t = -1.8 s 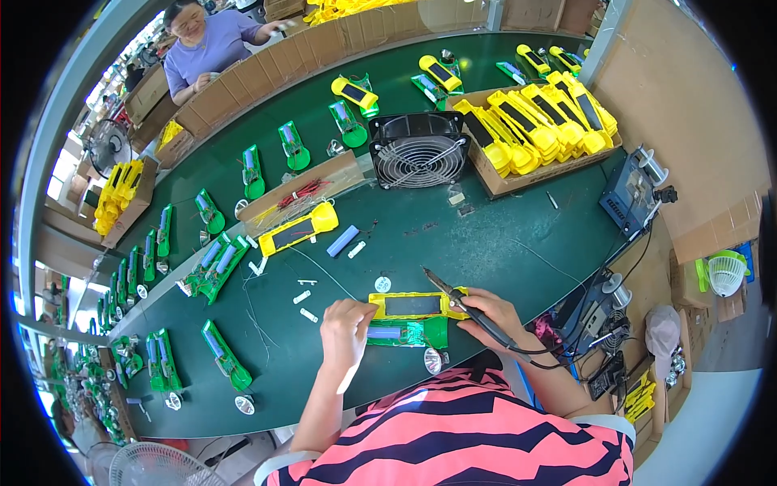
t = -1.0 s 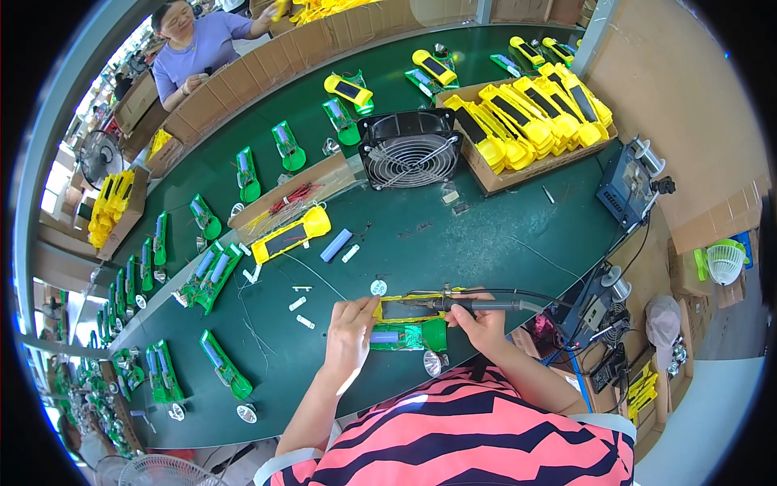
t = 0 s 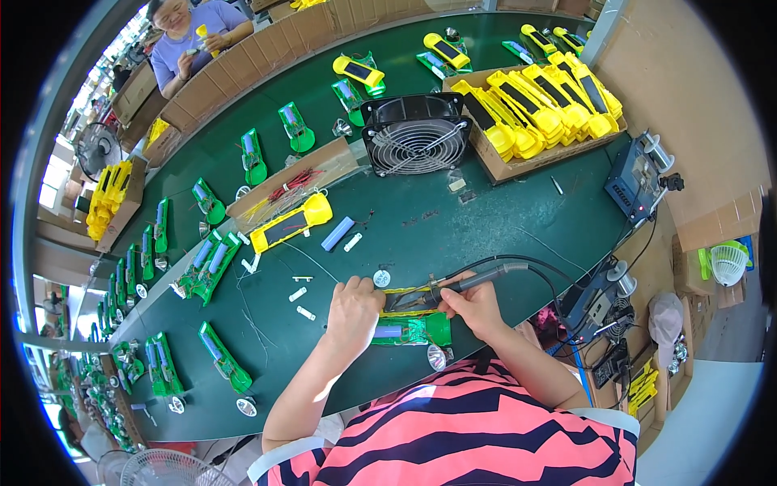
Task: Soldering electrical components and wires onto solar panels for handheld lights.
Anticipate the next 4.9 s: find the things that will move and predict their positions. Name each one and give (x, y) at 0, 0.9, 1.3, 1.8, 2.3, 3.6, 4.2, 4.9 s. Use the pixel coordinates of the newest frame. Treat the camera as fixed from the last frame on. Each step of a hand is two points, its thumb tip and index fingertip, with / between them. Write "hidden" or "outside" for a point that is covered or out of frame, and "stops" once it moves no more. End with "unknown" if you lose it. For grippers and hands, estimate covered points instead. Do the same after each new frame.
soldering iron: (467, 283) (528, 260) (523, 128) (581, 161) (535, 259) (492, 277) (506, 282) (468, 322)
yellow solar panel casing: (410, 300) (416, 300) (418, 301) (416, 298) (407, 299) (279, 97) (297, 93) (297, 93)
green light housing with battery: (410, 330) (410, 330) (410, 330) (410, 330) (410, 330) (300, 85) (311, 86) (311, 86)
yellow solar panel casing: hidden hidden hidden (531, 128) (485, 246) (457, 248) (471, 240) (406, 310)
green light housing with battery: (295, 128) (295, 128) (295, 128) (295, 128) (295, 128) hidden (383, 333) (393, 343)
left hand: (371, 306)/(377, 306) (371, 307)/(372, 309) (372, 307)/(375, 308) (374, 302)/(375, 299) (362, 307)/(364, 295) (308, 117)/(317, 103) (419, 360)/(426, 321) (361, 314)/(363, 311)
right hand: (441, 291)/(441, 286) (515, 259)/(521, 244) (507, 145)/(524, 107) (571, 155)/(574, 138) (525, 260)/(533, 244) (487, 282)/(490, 256) (499, 282)/(501, 259) (447, 324)/(449, 308)

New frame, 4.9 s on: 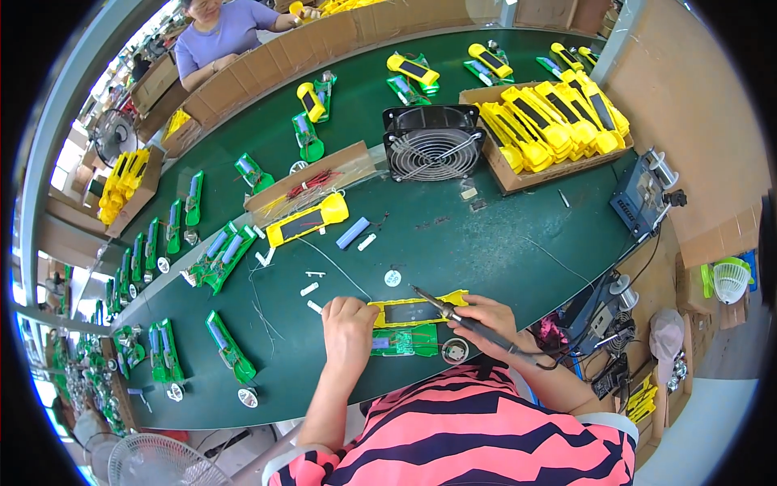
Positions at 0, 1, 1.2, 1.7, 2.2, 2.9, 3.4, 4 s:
soldering iron: (474, 326) (465, 297) (464, 298) (478, 303) (484, 301) (482, 308) (492, 303) (485, 283)
yellow solar panel casing: (413, 312) (415, 313) (414, 314) (418, 313) (419, 313) (417, 311) (397, 309) (397, 309)
left hand: (370, 313)/(372, 310) (372, 319)/(377, 316) (373, 319)/(377, 317) (373, 319)/(379, 317) (372, 321)/(374, 318) (415, 346)/(420, 332) (403, 315)/(406, 312) (401, 314)/(404, 311)
right hand: (453, 327)/(456, 311) (441, 305)/(442, 299) (441, 306)/(442, 300) (458, 308)/(459, 298) (469, 323)/(476, 288) (465, 323)/(468, 288) (468, 311)/(471, 295) (460, 294)/(459, 287)

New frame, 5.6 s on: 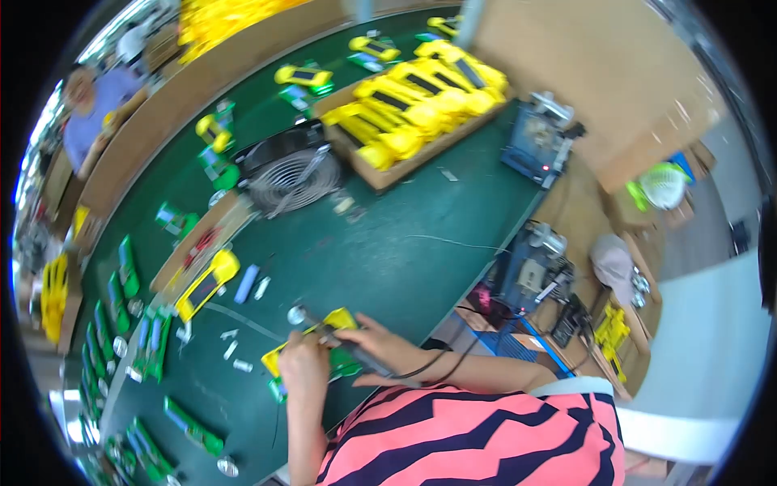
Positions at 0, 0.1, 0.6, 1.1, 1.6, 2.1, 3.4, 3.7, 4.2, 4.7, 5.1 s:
soldering iron: (354, 350) (348, 352) (367, 316) (420, 336) (417, 336) (422, 332) (424, 330) (423, 331) (420, 330) stops
yellow solar panel casing: (311, 340) (310, 342) (308, 321) stops
green light housing with battery: (328, 369) (328, 369) (323, 346) stops
left hand: (317, 345)/(317, 345) (316, 346)/(313, 346) (328, 347)/(323, 349) (332, 351)/(327, 350) (332, 351)/(328, 353) (330, 351)/(326, 349) (324, 384)/(308, 373) (322, 369)/(326, 357) (333, 363)/(334, 349) stops
right hand: (355, 381)/(336, 333) (350, 378)/(330, 337) (364, 342)/(345, 303) (396, 343)/(398, 333) (392, 344)/(394, 331) (398, 339)/(401, 327) (401, 338)/(404, 330) (399, 340)/(401, 330) (396, 339)/(398, 330) stops

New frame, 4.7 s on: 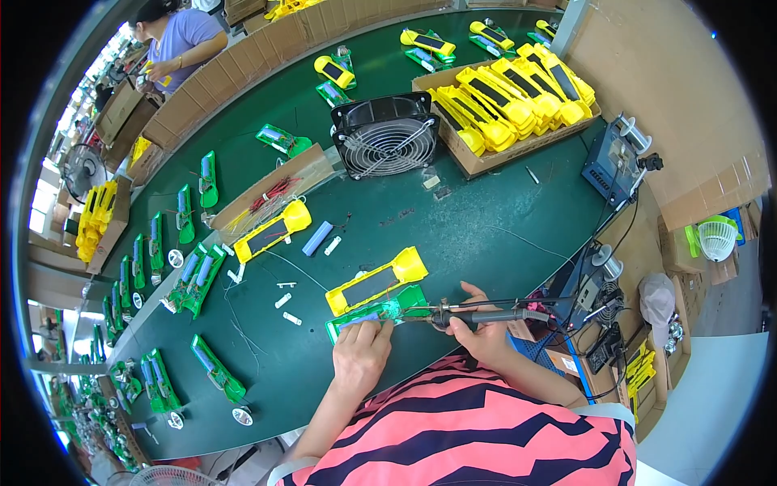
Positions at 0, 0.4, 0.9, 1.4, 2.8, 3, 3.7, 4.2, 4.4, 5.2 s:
soldering iron: (474, 316) (477, 314) (499, 305) (550, 264) (612, 141) (564, 214) (468, 305) (458, 297) (453, 287) (457, 290)
yellow solar panel casing: (374, 284) (374, 284) (374, 284) (361, 306) (247, 130) stops
yellow solar panel casing: hidden hidden hidden hidden (574, 96) (500, 196) (418, 284) (400, 313) stops
green light housing with battery: (283, 141) (283, 141) (283, 141) (283, 141) (315, 121) (387, 327) (380, 349) stops
thin silver solder wire: (299, 269) (299, 269) (299, 269) hidden hidden hidden (306, 282) (297, 274) stops
left hand: (383, 339)/(389, 324) (382, 337)/(389, 324) (361, 325)/(361, 313) (350, 340)/(333, 329) (311, 163)/(309, 119) (382, 346)/(380, 313) (374, 320)/(374, 315) (361, 323)/(363, 323) stops
right hand: (448, 323)/(451, 313) (452, 318)/(453, 311) (476, 304)/(477, 292) (530, 262)/(538, 243) (600, 123)/(603, 109) (546, 211)/(544, 202) (459, 307)/(456, 291) (435, 310)/(434, 297) (430, 299)/(427, 292) (431, 303)/(429, 297)

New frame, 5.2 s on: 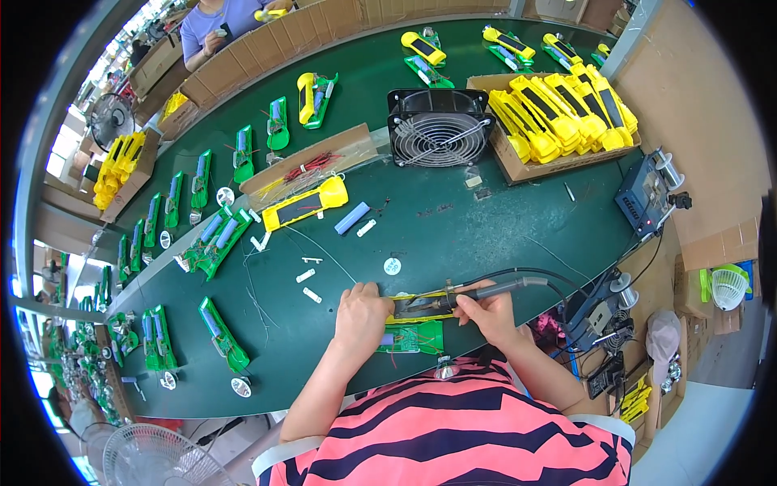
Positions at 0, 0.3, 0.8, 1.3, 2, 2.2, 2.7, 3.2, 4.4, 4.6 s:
soldering iron: (483, 292) (495, 302) (494, 304) (495, 304) (474, 303) (469, 307) (516, 287) (498, 293) (452, 327) (459, 306)
yellow solar panel casing: (420, 306) (424, 308) (426, 307) (423, 305) (411, 302) (405, 306) (406, 307) (406, 307) (407, 304) (409, 290)
green light housing with battery: (404, 338) (404, 338) (404, 338) (404, 338) (405, 335) (392, 337) (392, 337) (392, 337) (410, 336) (411, 319)
thin silver solder wire: (324, 252) (324, 250) (326, 254) (338, 254) (348, 257) stops
left hand: (383, 310)/(384, 311) (382, 310)/(383, 310) (381, 309)/(381, 311) (382, 321)/(390, 312) (421, 327)/(420, 320) (410, 317)/(412, 313) (414, 312)/(414, 310) (415, 313)/(413, 312) (409, 317)/(409, 312) (397, 348)/(403, 336)
right hand: (455, 300)/(454, 294) (475, 308)/(478, 293) (473, 323)/(475, 290) (473, 319)/(483, 286) (457, 314)/(461, 281) (451, 319)/(455, 287) (495, 297)/(494, 286) (478, 301)/(477, 291) (432, 350)/(442, 302) (440, 332)/(449, 284)

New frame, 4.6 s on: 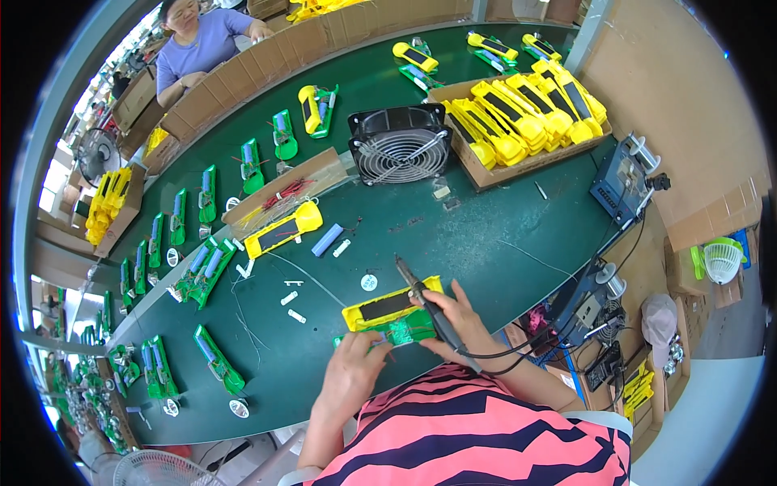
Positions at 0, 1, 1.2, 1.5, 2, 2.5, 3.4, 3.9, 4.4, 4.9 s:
soldering iron: (437, 316) (482, 337) (478, 337) (479, 337) (491, 335) (488, 333) (484, 332) (481, 330) (513, 313) (555, 291)
left hand: (381, 361)/(385, 349) (393, 337)/(389, 334) (392, 336)/(388, 334) (392, 334)/(388, 333) (391, 332)/(387, 327) (354, 359)/(344, 367) (391, 347)/(398, 334) (391, 347)/(397, 334) (383, 332)/(385, 315) (363, 344)/(348, 332)
right hand: (422, 342)/(425, 295) (457, 339)/(460, 328) (455, 338)/(458, 328) (456, 338)/(459, 327) (466, 335)/(470, 323) (463, 333)/(466, 322) (461, 333)/(464, 326) (460, 332)/(462, 323) (489, 313)/(490, 300) (536, 284)/(545, 268)

